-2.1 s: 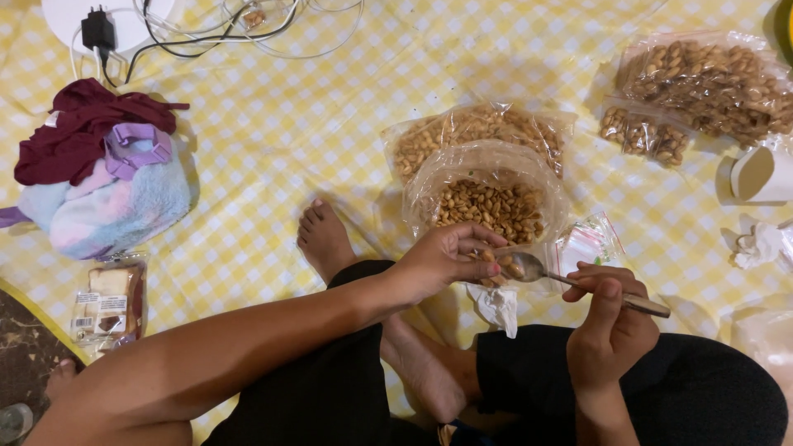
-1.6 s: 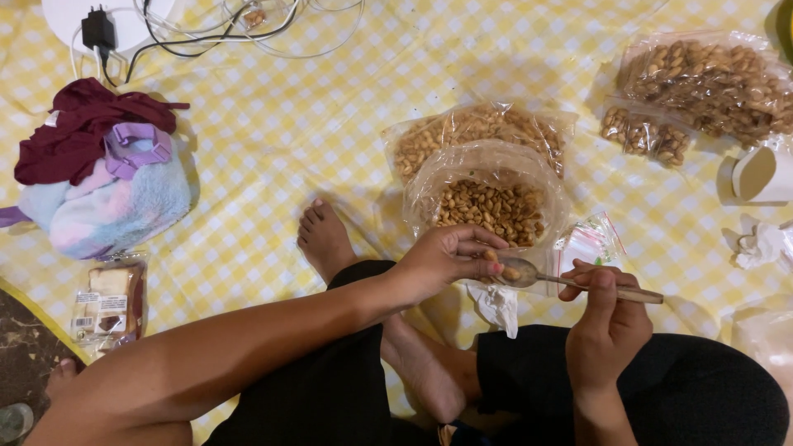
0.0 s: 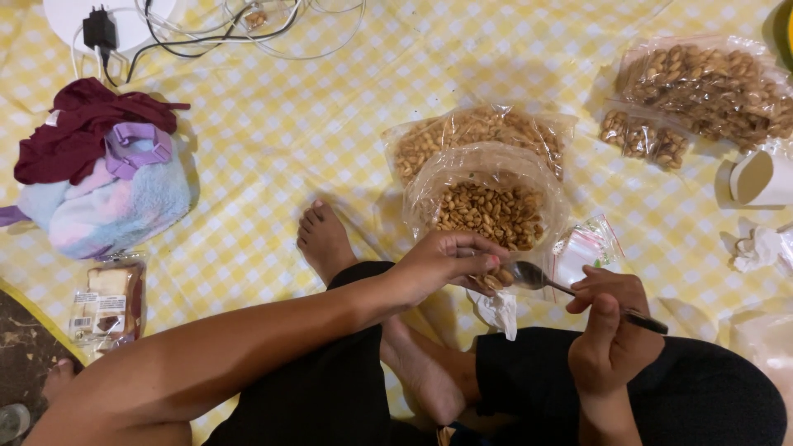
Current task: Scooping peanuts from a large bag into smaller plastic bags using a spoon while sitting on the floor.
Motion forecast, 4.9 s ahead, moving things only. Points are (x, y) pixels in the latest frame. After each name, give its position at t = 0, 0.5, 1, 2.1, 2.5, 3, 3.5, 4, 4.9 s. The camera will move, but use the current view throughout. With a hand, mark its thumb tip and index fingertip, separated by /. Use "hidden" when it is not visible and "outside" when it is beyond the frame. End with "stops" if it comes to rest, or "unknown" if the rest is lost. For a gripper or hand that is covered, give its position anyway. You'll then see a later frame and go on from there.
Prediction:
metal spoon: (580, 295) (581, 299) (569, 312) (550, 237) (514, 241) (517, 241) (550, 263) (524, 288) (550, 295)
small zip bag of peanuts: (494, 276) (494, 278) (478, 328) (458, 281) (452, 265) (444, 255) (452, 266) (454, 285) (460, 293)
left hand: (496, 264)/(508, 258) (492, 261)/(507, 260) (503, 317)/(499, 319) (481, 253)/(479, 262) (467, 232)/(469, 245) (455, 219)/(455, 233) (468, 234)/(469, 248) (476, 248)/(493, 269) (484, 260)/(497, 295)
right hand: (613, 292)/(586, 297) (607, 295)/(577, 303) (593, 300)/(565, 311) (571, 242)/(557, 239) (518, 241)/(512, 236) (545, 246)/(522, 240) (602, 265)/(564, 263) (560, 283)/(529, 282) (591, 287)/(562, 290)

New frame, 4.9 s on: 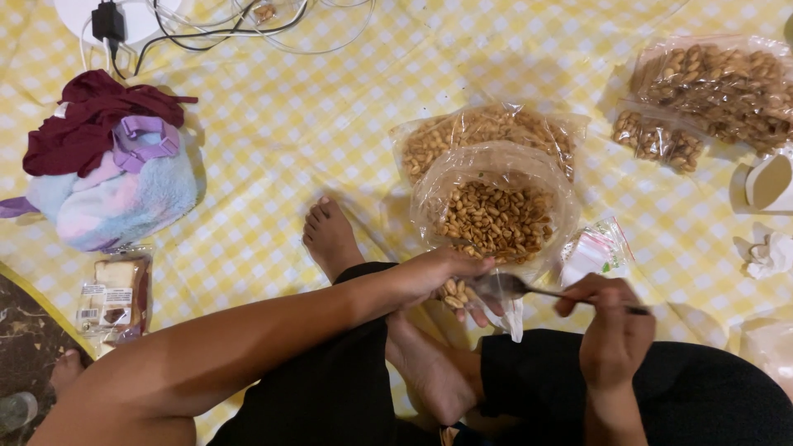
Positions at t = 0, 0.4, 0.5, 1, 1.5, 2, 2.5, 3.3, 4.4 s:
metal spoon: (560, 296) (520, 241) (509, 237) (506, 238) (504, 243) (540, 249) (546, 273) (557, 276) (563, 281)
small zip bag of peanuts: (468, 292) (462, 279) (465, 284) (466, 293) (465, 288) (454, 255) (457, 269) (466, 281) (471, 287)
left hand: (494, 259)/(505, 295) (485, 247)/(489, 278) (490, 255)/(489, 283) (496, 271)/(496, 289) (496, 264)/(498, 279) (470, 223)/(471, 244) (477, 233)/(478, 254) (478, 275)/(493, 274) (487, 278)/(492, 283)
right hand: (602, 289)/(572, 291) (543, 242)/(532, 245) (526, 242)/(520, 244) (525, 242)/(514, 240) (524, 243)/(511, 243) (598, 253)/(568, 258) (601, 265)/(566, 275) (593, 277)/(575, 275) (598, 278)/(576, 281)

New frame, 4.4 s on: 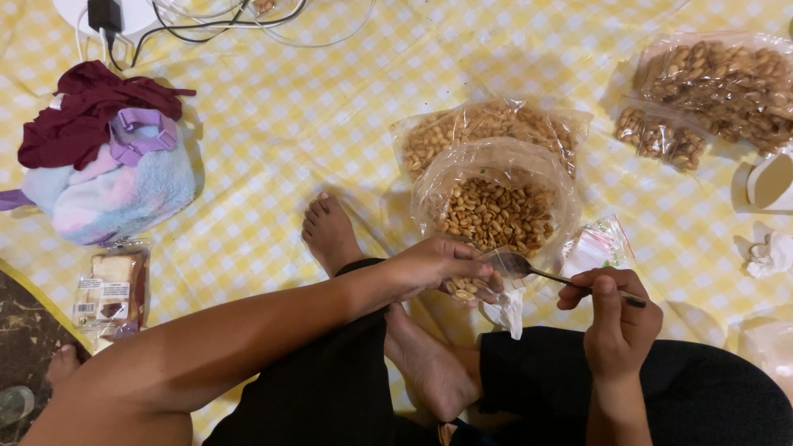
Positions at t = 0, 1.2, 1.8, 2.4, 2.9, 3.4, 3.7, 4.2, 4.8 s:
metal spoon: (565, 280) (587, 286) (576, 292) (556, 296) (578, 287) (534, 242) (523, 242) (518, 246) (536, 248)
small zip bag of peanuts: (472, 285) (473, 292) (473, 293) (469, 294) (469, 286) (452, 256) (454, 253) (457, 255) (448, 254)
left hand: (489, 276)/(493, 281) (488, 281)/(492, 283) (488, 283)/(491, 284) (489, 286)/(492, 285) (488, 265)/(487, 282) (460, 219)/(462, 234) (463, 219)/(464, 231) (463, 228)/(465, 233) (459, 219)/(463, 232)
right hand: (601, 277)/(579, 280) (637, 284)/(606, 286) (622, 282)/(593, 289) (596, 284)/(568, 294) (621, 277)/(592, 285) (545, 240)/(540, 243) (538, 241)/(529, 246) (530, 241)/(517, 246) (567, 246)/(545, 250)

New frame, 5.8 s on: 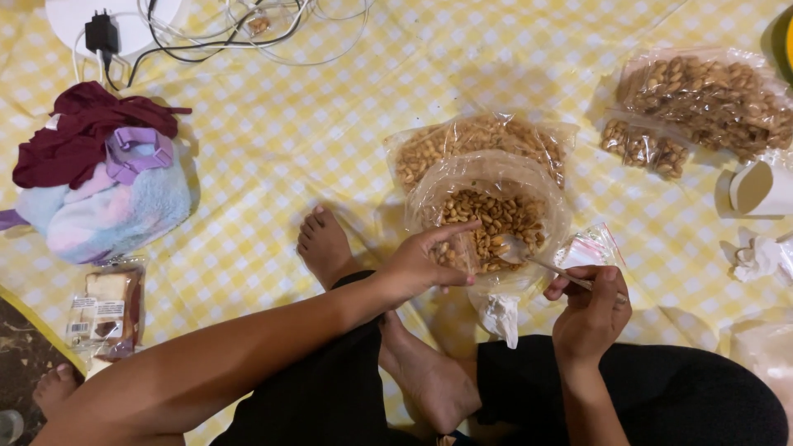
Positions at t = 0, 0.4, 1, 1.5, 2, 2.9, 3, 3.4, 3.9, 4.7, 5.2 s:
metal spoon: (558, 270) (558, 275) (516, 287) (550, 293) (556, 293) (570, 302) (564, 302) (554, 300) (555, 315) (499, 264) (487, 256)
small zip bag of peanuts: (454, 255) (457, 257) (462, 265) (471, 270) (476, 281) (475, 283) (475, 283) (472, 287) (475, 303) (452, 275) (464, 292)
left hand: (469, 287)/(480, 223) (474, 282)/(485, 229) (473, 294)/(492, 237) (476, 292)/(486, 258) (477, 296)/(488, 273) (478, 294)/(486, 285) (478, 294)/(485, 285) (480, 298)/(482, 292) (473, 321)/(486, 307) (469, 264)/(470, 255) (481, 278)/(485, 269)
right hand: (613, 270)/(577, 274) (615, 274)/(578, 280) (536, 314)/(530, 293) (593, 310)/(563, 295) (603, 298)/(568, 295) (630, 318)/(590, 309) (626, 314)/(585, 310) (612, 306)/(575, 306) (610, 307)/(569, 319) (510, 284)/(511, 281) (484, 288)/(490, 272)

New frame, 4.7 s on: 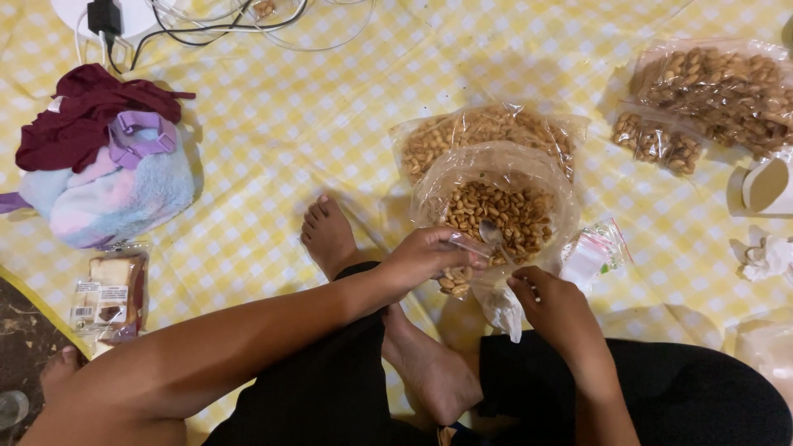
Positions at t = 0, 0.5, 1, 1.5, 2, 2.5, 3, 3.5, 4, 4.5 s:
small zip bag of peanuts: (458, 270) (470, 288) (482, 288) (481, 290) (486, 294) (483, 297) (483, 302) (484, 301) (486, 299) (498, 269)
left hand: (476, 260)/(477, 250) (489, 274)/(492, 265) (490, 275)/(493, 267) (488, 276)/(494, 266) (492, 284)/(498, 274) (492, 296)/(491, 284) (491, 303)/(491, 297) (492, 303)/(494, 299) (495, 305)/(496, 297) (494, 286)/(497, 257)
right hand: (517, 281)/(518, 278) (491, 285)/(497, 268) (506, 273)/(505, 271) (503, 276)/(506, 274) (504, 276)/(503, 273) (500, 282)/(504, 277) (493, 290)/(497, 282) (499, 287)/(504, 286) (505, 287)/(507, 278) (492, 287)/(501, 267)

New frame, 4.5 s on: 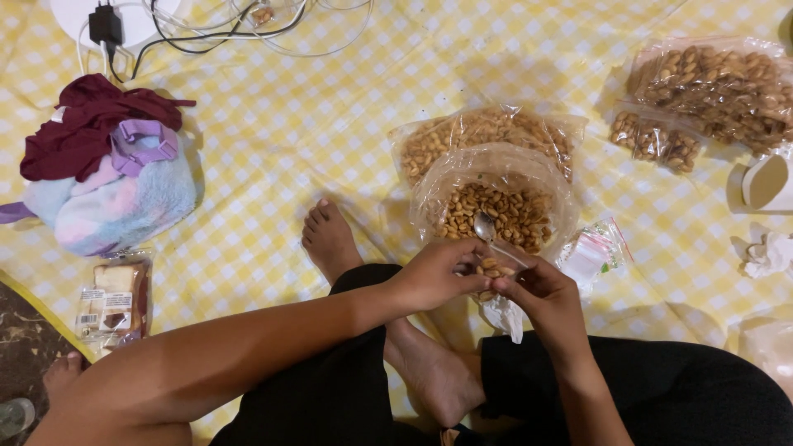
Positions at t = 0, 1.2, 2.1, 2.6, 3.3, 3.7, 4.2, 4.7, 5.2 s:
small zip bag of peanuts: (496, 268) (498, 261) (506, 259) (584, 248) (649, 211) (671, 164) (667, 140) stops
left hand: (492, 285)/(494, 256) (491, 293)/(486, 264) (493, 282)/(487, 270) (492, 276)/(492, 259) (481, 268)/(486, 268) (479, 269)/(485, 269) (480, 270)/(484, 270) stops
right hand: (490, 286)/(499, 266) (492, 293)/(500, 261) (497, 276)/(499, 267) (576, 247)/(582, 239) (650, 213)/(646, 207) (671, 182)/(666, 173) (597, 248)/(609, 238) (607, 251)/(613, 248) (655, 253)/(648, 249)

